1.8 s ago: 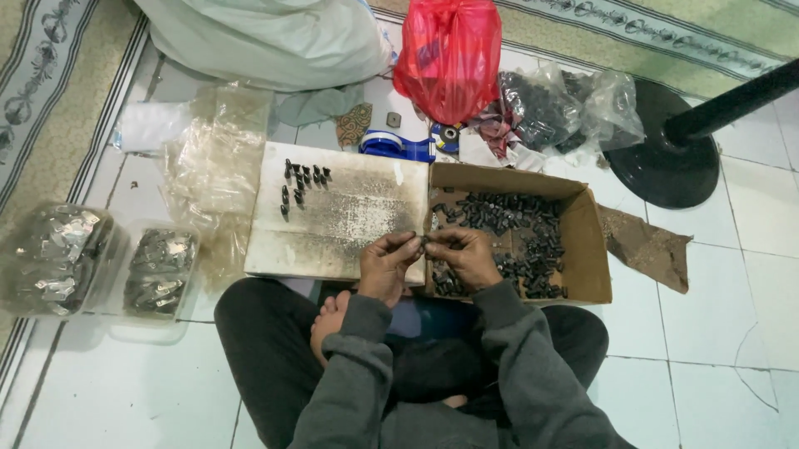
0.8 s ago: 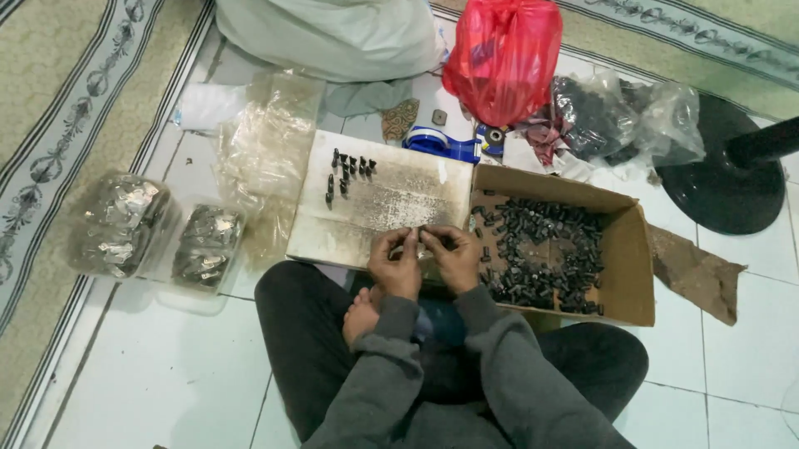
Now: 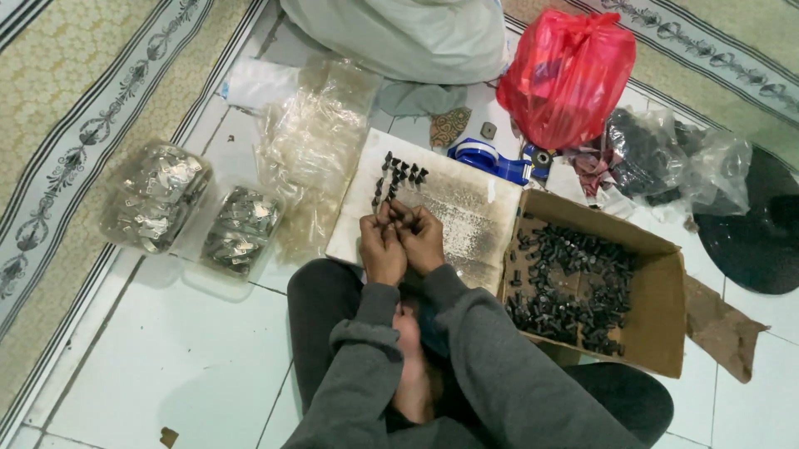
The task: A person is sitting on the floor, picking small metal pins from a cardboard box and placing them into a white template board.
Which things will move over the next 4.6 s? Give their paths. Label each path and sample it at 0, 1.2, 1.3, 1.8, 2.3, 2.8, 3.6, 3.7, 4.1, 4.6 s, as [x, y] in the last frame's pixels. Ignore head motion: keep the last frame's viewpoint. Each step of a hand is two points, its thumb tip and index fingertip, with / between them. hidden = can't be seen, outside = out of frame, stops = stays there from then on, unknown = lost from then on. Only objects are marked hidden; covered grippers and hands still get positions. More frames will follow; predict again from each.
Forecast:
small black pin: hidden hidden hidden hidden hidden [532, 289] [523, 259] [517, 256] [507, 256] [499, 262]
left hand: [384, 229]/[384, 224] [503, 306]/[500, 309] [502, 301]/[499, 305] [507, 304]/[504, 307] [532, 271]/[530, 264] [520, 259]/[524, 260] [500, 262]/[499, 243] [497, 265]/[492, 249] [503, 266]/[493, 253] [500, 269]/[495, 258]
right hand: [397, 224]/[409, 227] [531, 281]/[528, 275] [527, 286]/[523, 280] [531, 291]/[527, 284] [523, 292]/[523, 280] [535, 290]/[535, 285] [527, 264]/[530, 254] [521, 263]/[523, 255] [516, 260]/[516, 251] [505, 267]/[503, 258]

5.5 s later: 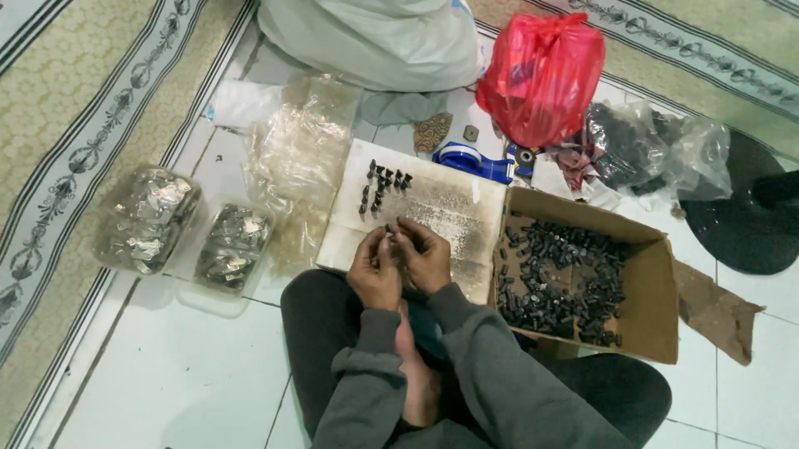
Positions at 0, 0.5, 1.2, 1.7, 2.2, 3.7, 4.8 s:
small black pin: [391, 229] [372, 219] stops
left hand: [379, 243]/[377, 230] [365, 240]/[370, 243] [460, 273]/[466, 269] [510, 308]/[497, 277] [487, 295]/[486, 278] [499, 297]/[495, 287] [499, 262]/[498, 256]
right hand: [398, 237]/[398, 222] [383, 238]/[395, 242] [483, 275]/[490, 266] [563, 279]/[563, 274] [553, 263]/[548, 257] [538, 267]/[540, 263] [539, 267]/[541, 261]

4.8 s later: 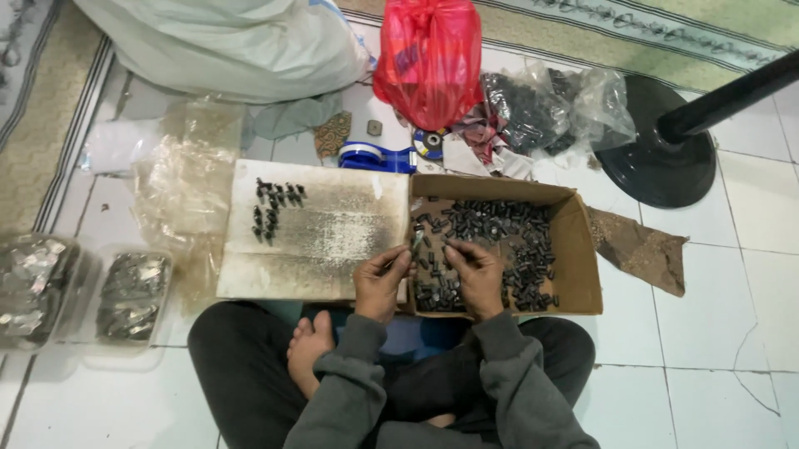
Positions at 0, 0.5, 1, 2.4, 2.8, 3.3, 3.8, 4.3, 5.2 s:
small black pin: [447, 242] [394, 260] [396, 269] [328, 247] [293, 214] [288, 209] [299, 213] hidden hidden
left hand: [406, 256]/[406, 250] [384, 262]/[384, 256] [388, 264]/[386, 261] [323, 260]/[316, 246] [299, 244]/[298, 235] [295, 233]/[292, 229] [312, 233]/[307, 230] [402, 280]/[391, 265] [426, 289]/[420, 286]
right hand: [449, 251]/[452, 244] [405, 262]/[408, 256] [403, 272]/[399, 268] [339, 251]/[342, 243] [314, 235]/[323, 235] [303, 230]/[320, 224] [306, 235]/[315, 226] [455, 250]/[453, 254] [495, 245]/[501, 246]

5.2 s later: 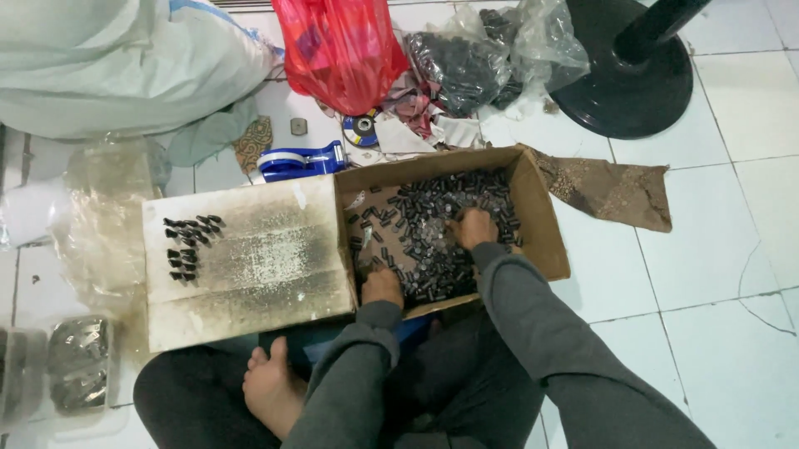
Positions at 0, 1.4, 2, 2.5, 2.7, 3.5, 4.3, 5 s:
small black pin: hidden [428, 222] [406, 227] [338, 260] [325, 267] [328, 275] [322, 280] [236, 276]
left hand: [389, 283]/[384, 280] [396, 276]/[389, 266] [371, 249]/[372, 243] [327, 266]/[326, 258] [316, 273]/[313, 265] [316, 281]/[313, 273] [309, 284]/[310, 277] [226, 298]/[218, 281]
right hand: [453, 224]/[461, 223] [430, 230]/[433, 222] [407, 232]/[412, 229] [345, 263]/[347, 257] [336, 272]/[332, 266] [341, 279]/[337, 266] [324, 287]/[326, 273] [255, 273]/[255, 264]

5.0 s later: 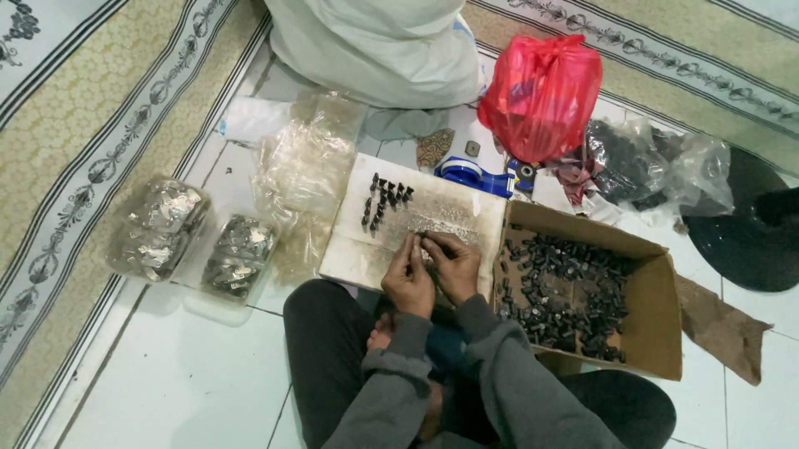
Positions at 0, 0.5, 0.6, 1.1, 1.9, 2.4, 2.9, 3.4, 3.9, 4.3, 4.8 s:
small black pin: [418, 236] [396, 211] [396, 211] hidden hidden hidden hidden hidden hidden hidden hidden
small black pin: hidden hidden hidden hidden hidden [558, 278] [568, 280] [566, 271] [524, 259] [510, 259] [499, 264]
left hand: [412, 249]/[411, 233] [398, 234]/[397, 229] [396, 233]/[397, 228] [411, 243]/[407, 240] [499, 307]/[485, 275] [474, 301]/[469, 274] [514, 271]/[504, 274] [545, 267]/[540, 262] [516, 260]/[519, 252] [505, 263]/[505, 254] [492, 260]/[496, 254]
right hand: [427, 241]/[428, 235] [409, 225]/[413, 228] [409, 225]/[413, 227] [417, 231]/[421, 229] [580, 281]/[580, 277] [560, 285]/[562, 276] [570, 282]/[569, 279] [568, 275]/[570, 273] [533, 266]/[536, 261] [518, 265]/[521, 260] [497, 272]/[499, 266]

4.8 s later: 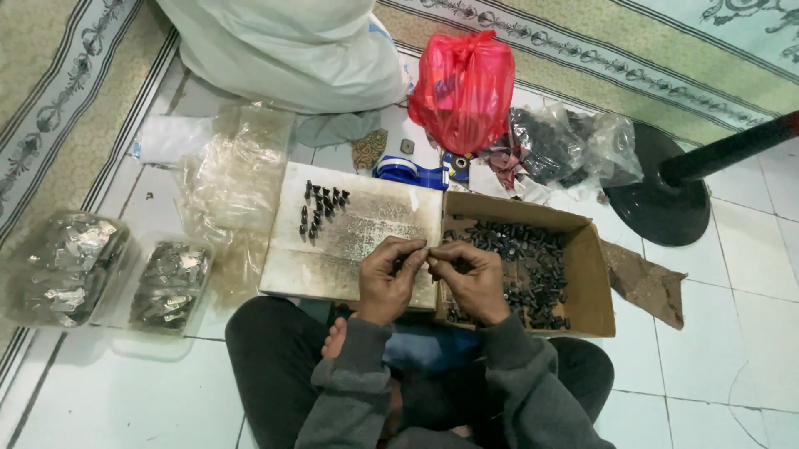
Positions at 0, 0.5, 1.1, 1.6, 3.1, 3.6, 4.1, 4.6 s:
small black pin: [428, 252] [423, 249] [413, 244] [344, 235] [325, 217] hidden hidden hidden
left hand: [420, 250]/[423, 243] [413, 248]/[419, 244] [406, 249]/[410, 243] [337, 252]/[331, 237] [330, 237]/[327, 238] [438, 277]/[440, 271] [448, 302]/[444, 305] [445, 297]/[441, 303]
right hand: [429, 260]/[430, 255] [431, 255]/[427, 244] [416, 251]/[416, 243] [358, 249]/[356, 243] [338, 239]/[353, 237] [444, 274]/[447, 264] [506, 263]/[504, 258] [496, 263]/[497, 258]

